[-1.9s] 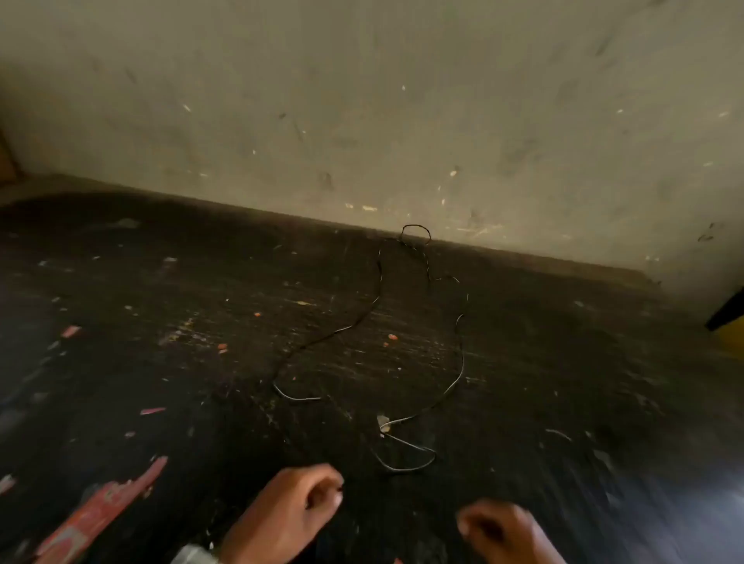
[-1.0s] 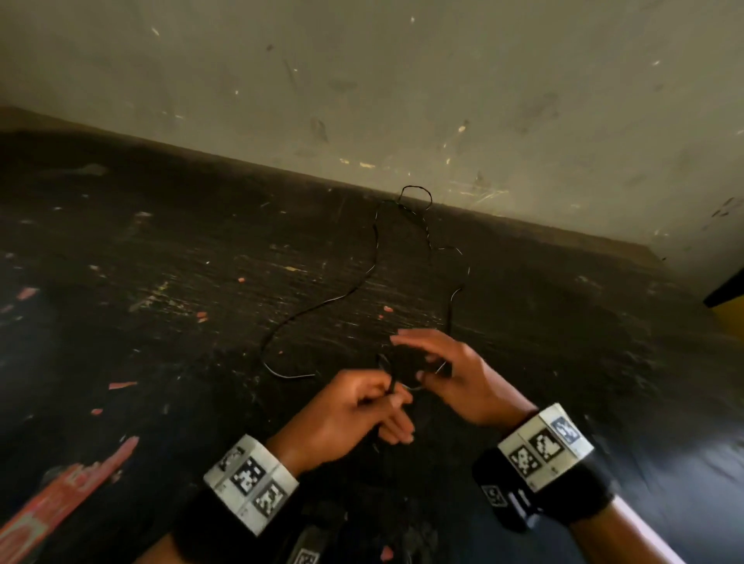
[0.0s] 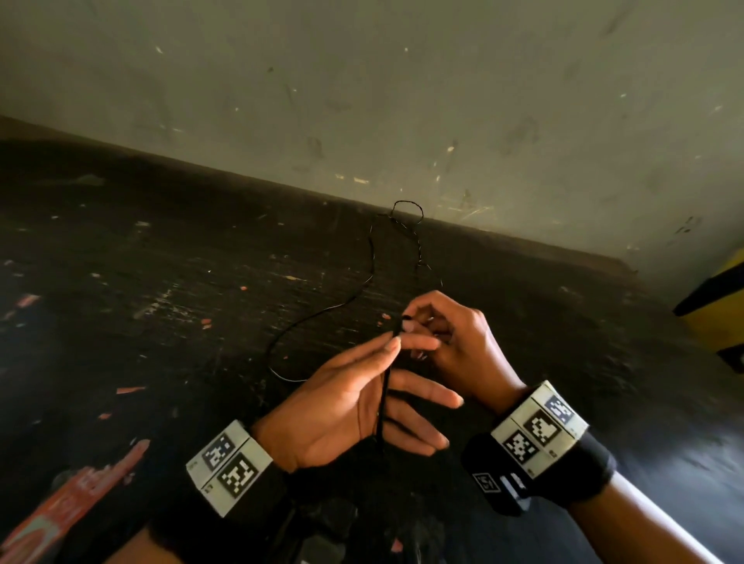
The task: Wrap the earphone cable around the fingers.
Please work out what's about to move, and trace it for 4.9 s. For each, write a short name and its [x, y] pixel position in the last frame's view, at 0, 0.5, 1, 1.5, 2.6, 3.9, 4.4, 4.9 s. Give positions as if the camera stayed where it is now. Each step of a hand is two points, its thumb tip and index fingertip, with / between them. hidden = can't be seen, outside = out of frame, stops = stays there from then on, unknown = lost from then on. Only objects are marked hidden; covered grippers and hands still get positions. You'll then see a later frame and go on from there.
black earphone cable: [395, 333] [374, 330] [335, 355] [378, 373] [349, 281] [352, 262] [384, 348] [370, 294]
left hand: [397, 342]/[443, 345] [382, 312]/[409, 280] [336, 302]/[349, 275] [390, 352]/[411, 324] [350, 222]/[372, 188] [360, 207]/[363, 173] [414, 313]/[441, 290] [384, 226]/[440, 204]
right hand: [406, 325]/[403, 315] [403, 387]/[389, 375] [406, 426]/[393, 417] [414, 338]/[423, 324] [366, 373]/[349, 381] [354, 365]/[342, 366] [423, 280]/[452, 273] [413, 260]/[410, 298]

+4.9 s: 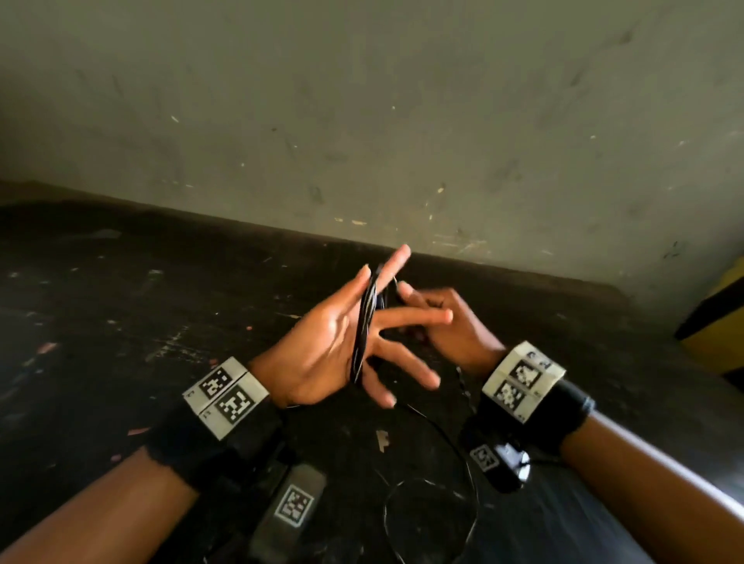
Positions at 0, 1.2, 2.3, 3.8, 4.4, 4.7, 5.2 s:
black earphone cable: [365, 326] [366, 364] [358, 358] [358, 338] [332, 258] [357, 310] [358, 344]
left hand: [370, 265]/[417, 245] [382, 316]/[425, 291] [377, 320]/[411, 302] [372, 292]/[414, 268] [329, 206]/[338, 179] [373, 270]/[386, 247] [382, 300]/[416, 274]
right hand: [401, 293]/[400, 327] [414, 277]/[431, 289] [414, 262]/[419, 263] [385, 257]/[410, 265] [338, 356]/[333, 359] [369, 331]/[369, 334] [399, 257]/[418, 253]

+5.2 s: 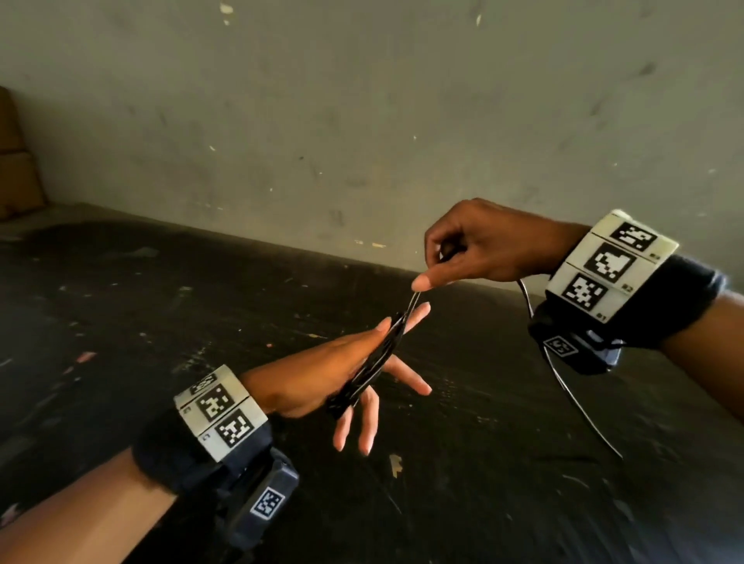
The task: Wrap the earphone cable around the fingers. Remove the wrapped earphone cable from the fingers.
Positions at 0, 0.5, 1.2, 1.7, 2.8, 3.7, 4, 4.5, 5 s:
black earphone cable: [372, 364] [360, 274] [349, 345] [354, 333] [348, 386] [297, 460] [260, 485] [184, 563] outside
left hand: [396, 322]/[429, 299] [360, 227]/[378, 203] [366, 305]/[382, 277] [355, 290]/[396, 269] [370, 327]/[401, 339] [304, 405]/[304, 427] [267, 424]/[273, 445] [175, 493]/[173, 518] [168, 539]/[163, 554]
right hand: [412, 281]/[432, 278] [365, 334]/[352, 333] [386, 317]/[387, 318] [386, 263]/[397, 286] [348, 377]/[344, 363] [299, 413]/[306, 418] [269, 435]/[285, 449] [201, 504]/[205, 529] [237, 560]/[242, 555]

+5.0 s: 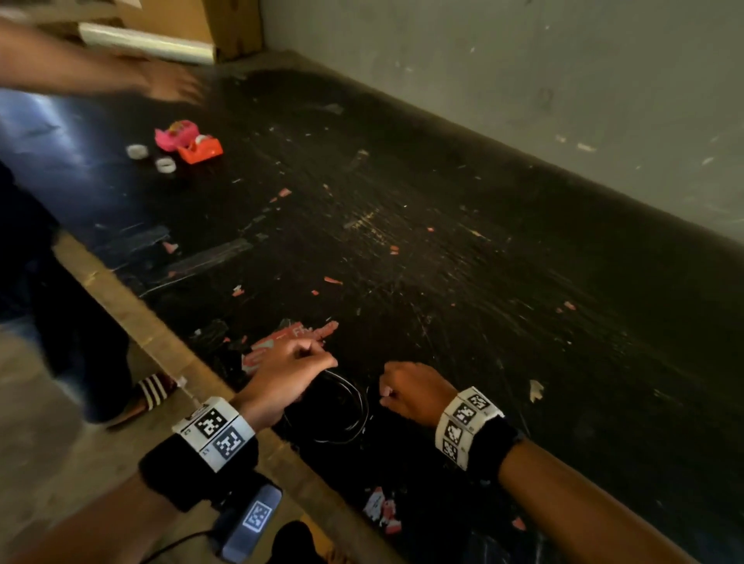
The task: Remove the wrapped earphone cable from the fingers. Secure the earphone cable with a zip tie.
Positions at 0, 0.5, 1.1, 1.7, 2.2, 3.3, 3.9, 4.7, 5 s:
black earphone cable: [332, 407] [434, 389] [492, 352] [497, 332] [505, 310] [528, 287] [518, 282] [526, 297] [523, 300]
left hand: [337, 357]/[333, 366] [454, 345]/[455, 361] [520, 295]/[513, 313] [531, 284]/[546, 303] [515, 252]/[513, 262] [535, 214]/[522, 234] [546, 211]/[542, 229] [553, 221]/[536, 256] [550, 217]/[522, 256]
right hand: [379, 397]/[382, 395] [458, 356]/[458, 354] [525, 308]/[533, 308] [537, 292]/[538, 285] [597, 267]/[598, 266] [582, 277]/[576, 266] [543, 265]/[536, 263] [546, 247]/[547, 237] [550, 248]/[549, 231]

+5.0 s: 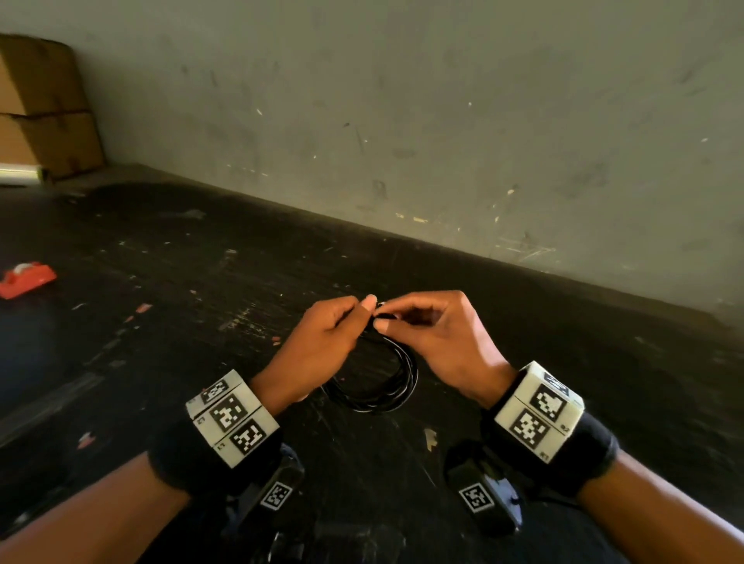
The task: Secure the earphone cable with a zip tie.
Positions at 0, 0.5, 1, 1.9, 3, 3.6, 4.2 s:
black earphone cable: [372, 370] [371, 383] [396, 339] [287, 450] [332, 512] [379, 451] [363, 414]
left hand: [373, 298]/[365, 331] [381, 302]/[369, 339] [391, 327]/[394, 327] [274, 417]/[284, 429] [356, 434]/[347, 459] [371, 390]/[380, 409] [350, 354]/[349, 372]
right hand: [379, 323]/[374, 310] [390, 334]/[382, 335] [435, 305]/[428, 306] [304, 429]/[305, 437] [357, 439]/[349, 437] [405, 383]/[401, 374] [400, 378]/[400, 364]

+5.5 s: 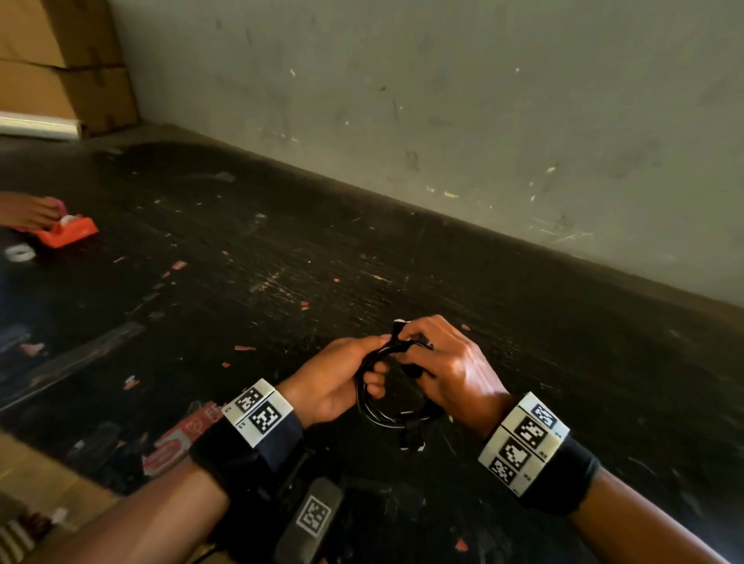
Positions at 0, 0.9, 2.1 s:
black earphone cable: [395, 386] [432, 403] [452, 404]
left hand: [392, 336]/[402, 346] [440, 347]/[438, 360] [423, 399]/[425, 396]
right hand: [410, 363]/[403, 363] [442, 357]/[443, 352] [487, 401]/[488, 395]

